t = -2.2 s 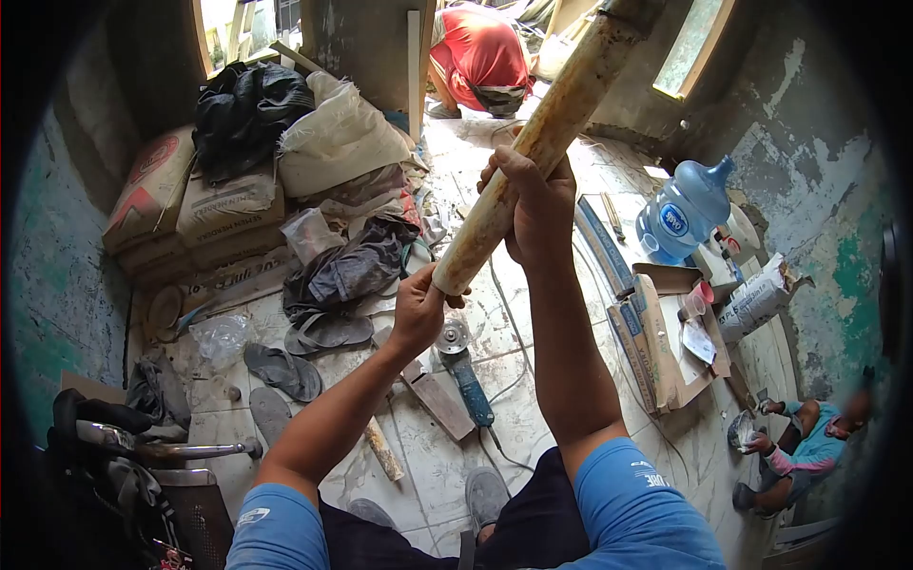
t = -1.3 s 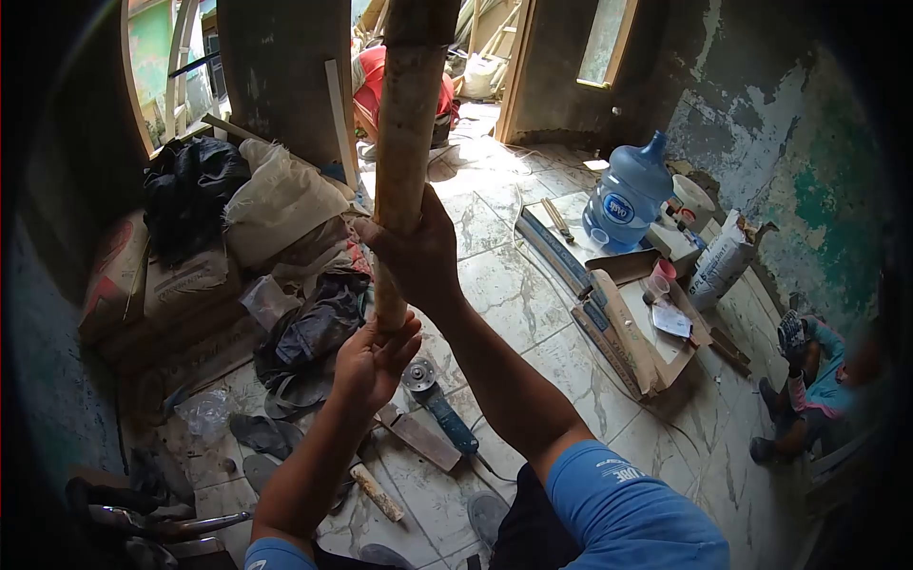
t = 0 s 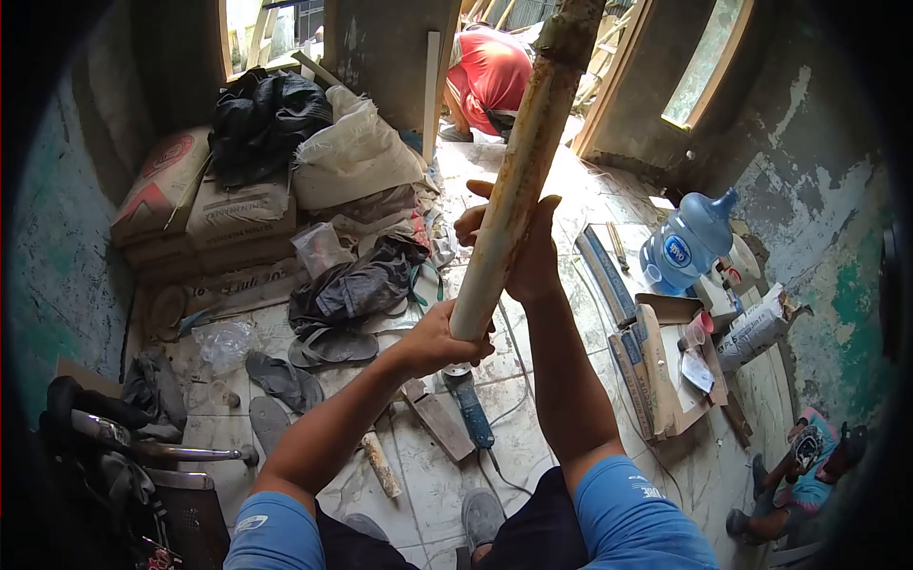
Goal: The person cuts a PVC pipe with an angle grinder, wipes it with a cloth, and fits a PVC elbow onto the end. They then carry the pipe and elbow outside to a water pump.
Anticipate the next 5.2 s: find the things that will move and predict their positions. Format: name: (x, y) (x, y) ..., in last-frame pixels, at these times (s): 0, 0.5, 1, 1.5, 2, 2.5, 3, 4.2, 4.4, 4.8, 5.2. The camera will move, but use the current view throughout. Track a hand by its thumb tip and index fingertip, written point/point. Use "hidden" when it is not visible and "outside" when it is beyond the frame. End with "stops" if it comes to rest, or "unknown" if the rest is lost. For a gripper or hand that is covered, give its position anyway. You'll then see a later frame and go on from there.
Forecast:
long stained PVC pipe: (534, 135) (491, 175) (353, 201) (214, 172) (269, 62) (288, 113) (293, 168) (265, 176) (240, 164) (216, 170) (226, 191)
dark grey cloth: (357, 285) (357, 285) (330, 293) (362, 227) (317, 196) (281, 246) (311, 336) (306, 275) (296, 303) (295, 401) (302, 356)
left hand: (489, 354)/(491, 331) (477, 340)/(469, 318) (386, 316)/(378, 298) (288, 304)/(281, 292) (347, 339)/(327, 318) (307, 454)/(320, 432) (307, 415)/(291, 395) (288, 390)/(269, 383) (292, 396)/(269, 382) (271, 420)/(258, 390) (293, 457)/(289, 431)
right hand: (542, 197)/(476, 190) (497, 240)/(499, 217) (398, 314)/(398, 308) (407, 150)/(391, 159) (254, 146)/(279, 95) (299, 81)/(274, 95) (229, 272)/(255, 240) (224, 118)/(243, 132) (191, 206)/(206, 215) (197, 386)/(193, 353) (189, 309)/(199, 277)

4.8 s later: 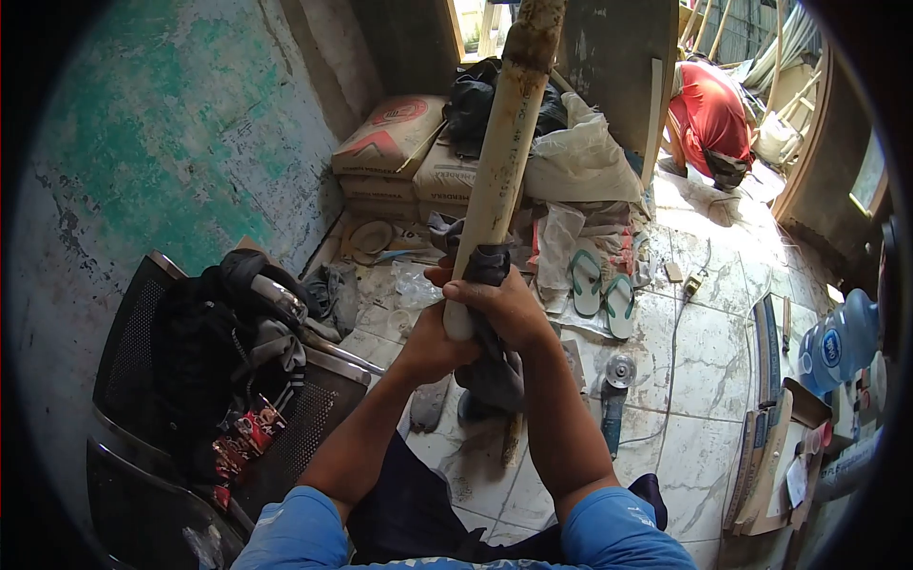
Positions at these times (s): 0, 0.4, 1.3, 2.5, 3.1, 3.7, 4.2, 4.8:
long stained PVC pipe: (506, 142) (522, 161) (566, 170) (369, 211) (357, 191) (523, 213) (583, 272) (558, 258)
dark grey cloth: (491, 342) (517, 308) (534, 331) (552, 319) (527, 265) (544, 219) (564, 310) (547, 286)
left hand: (480, 342)/(478, 316) (489, 373)/(492, 354) (438, 270)/(444, 261) (393, 177)/(392, 184) (355, 174)/(373, 162) (496, 289)/(503, 277) (515, 350)/(510, 322) (529, 351)/(524, 324)
right hand: (448, 287)/(443, 266) (480, 229)/(480, 213) (520, 254)/(511, 254) (555, 219)/(545, 220) (603, 222)/(565, 206) (577, 230)/(582, 205) (614, 185)/(687, 215) (576, 210)/(569, 189)

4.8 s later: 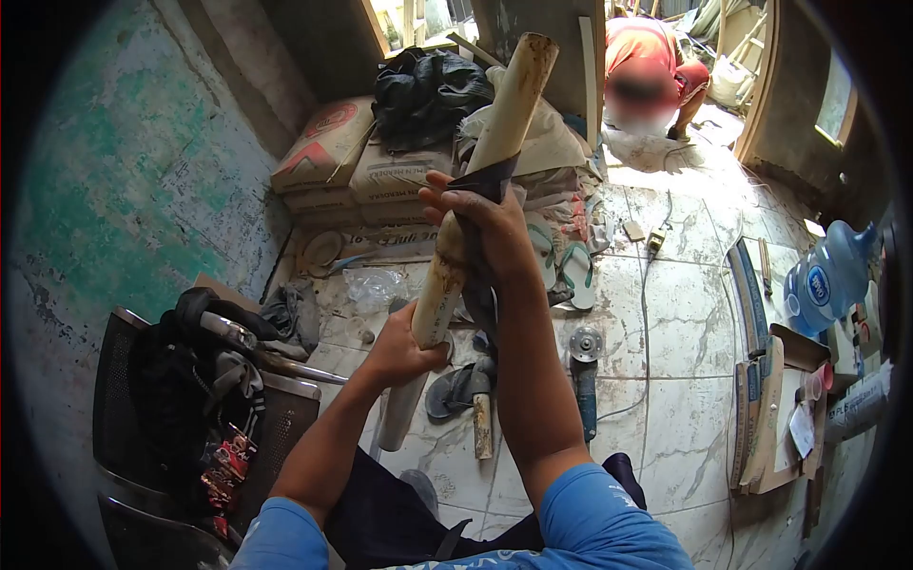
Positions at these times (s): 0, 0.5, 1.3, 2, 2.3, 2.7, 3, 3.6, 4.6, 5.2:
long stained PVC pipe: (456, 245) (391, 245) (405, 220) (475, 232) (579, 200) (794, 221) hidden hidden (816, 72) (754, 0)
dark grey cloth: (481, 271) (439, 302) (519, 309) (480, 353) (480, 353) (480, 353) (480, 353) (480, 353) hidden hidden
left hand: (449, 348)/(441, 319) (374, 364)/(411, 349) (419, 327)/(420, 304) (414, 265)/(420, 275) (401, 272)/(401, 251) (407, 441)/(423, 392) outside/(258, 548) (674, 124)/(647, 142) (710, 27)/(698, 34) (702, 20)/(690, 23)
right hand: (454, 191)/(457, 169) (381, 261)/(357, 243) (477, 224)/(452, 219) (439, 248)/(451, 238) (539, 203)/(555, 197) (760, 243)/(770, 237) unknown

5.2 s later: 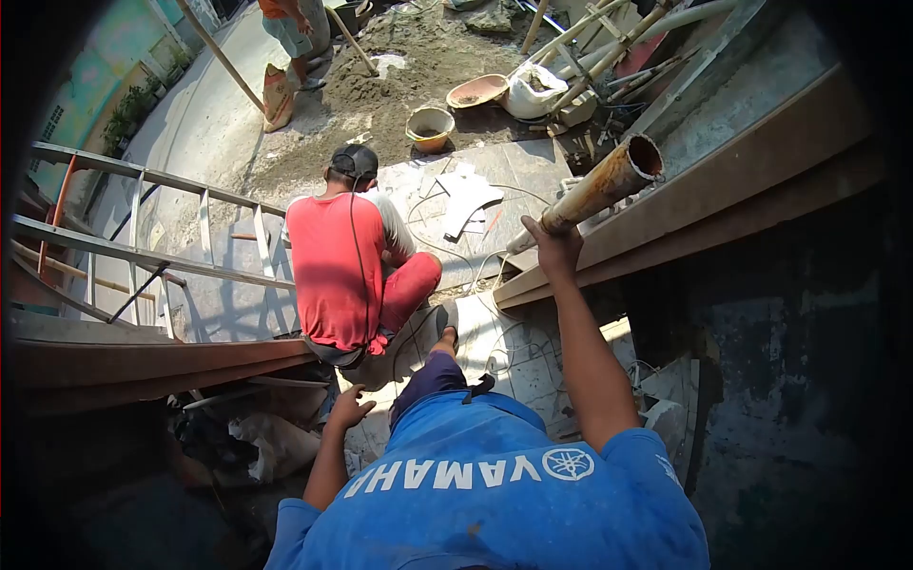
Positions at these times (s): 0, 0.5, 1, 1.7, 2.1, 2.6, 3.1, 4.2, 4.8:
long stained PVC pipe: (571, 209) (611, 114) (626, 146) (632, 159) (663, 107) (648, 120) (645, 121) (588, 124) (592, 136)
left hand: (372, 405)/(360, 386) (372, 369)/(365, 360) (383, 325)/(379, 327) (482, 125)/(474, 132) (482, 95)/(483, 96) (519, 48)/(516, 51) (556, 57)/(560, 63) (688, 22)/(694, 25) outside
right hand: (525, 222)/(542, 226) (576, 112)/(593, 119) (601, 140)/(617, 151) (614, 152)/(621, 160) (646, 97)/(654, 103) (633, 108)/(643, 117) (634, 109)/(642, 118) (586, 117)/(588, 127) (593, 127)/(592, 138)

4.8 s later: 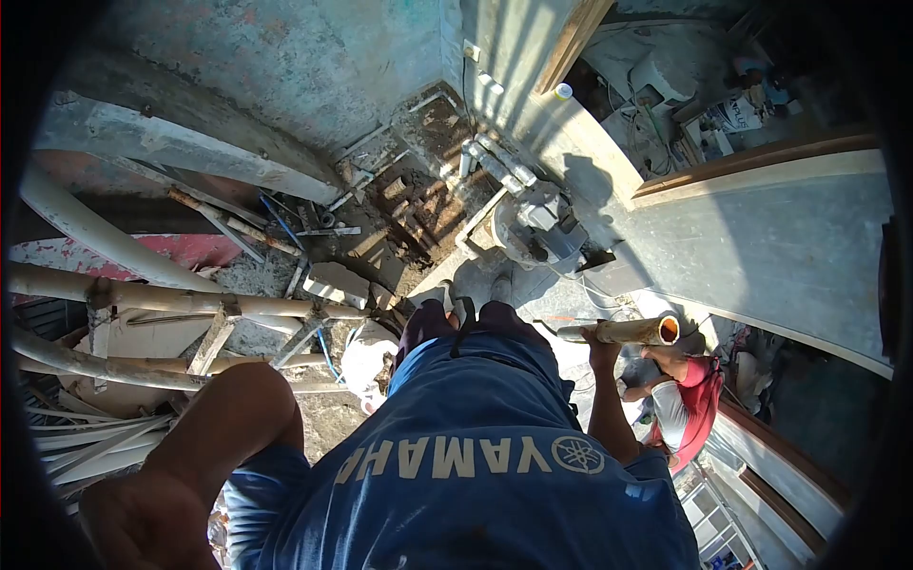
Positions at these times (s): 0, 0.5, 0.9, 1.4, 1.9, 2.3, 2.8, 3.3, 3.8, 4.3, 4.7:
long stained PVC pipe: (613, 332) (616, 323) (617, 327) (615, 329) (638, 335) (693, 317) (628, 263) (602, 253) (606, 248) (613, 237) (613, 238)
right hand: (582, 331)/(597, 323) (588, 320)/(602, 314) (589, 325)/(603, 318) (585, 325)/(599, 317) (612, 322)/(626, 320) (665, 299)/(676, 305) (621, 250)/(633, 249) (594, 241)/(602, 242) (600, 236)/(612, 241) (643, 228)/(646, 237) (647, 226)/(645, 230)

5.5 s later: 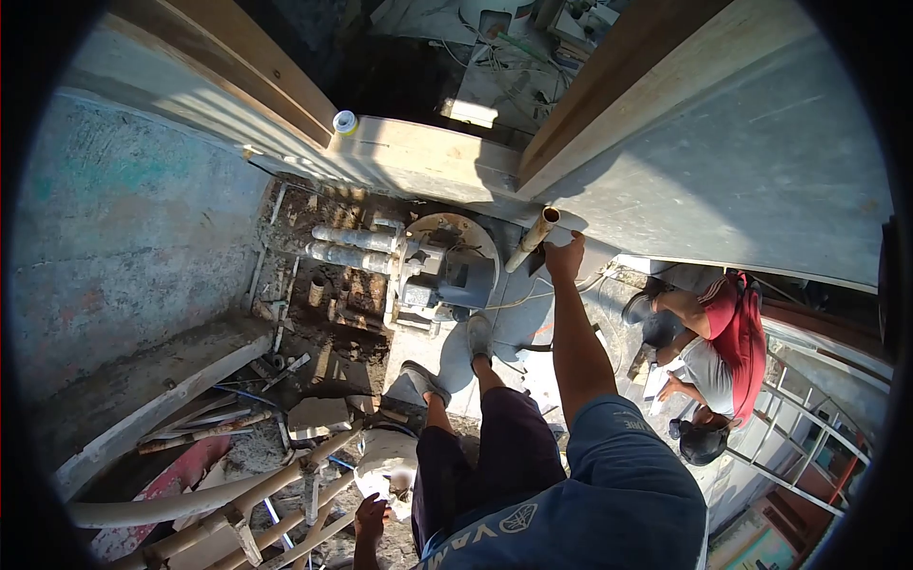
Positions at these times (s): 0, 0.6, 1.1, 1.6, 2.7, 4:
left hand: (382, 503)/(377, 495) (385, 500)/(380, 493) (386, 503)/(379, 492) (361, 494)/(358, 486) outside (739, 302)/(698, 327)
right hand: (553, 236)/(570, 237) (541, 221)/(568, 220) (568, 330)/(575, 342) (529, 497)/(528, 499) (639, 481)/(652, 468) (789, 202)/(787, 196)

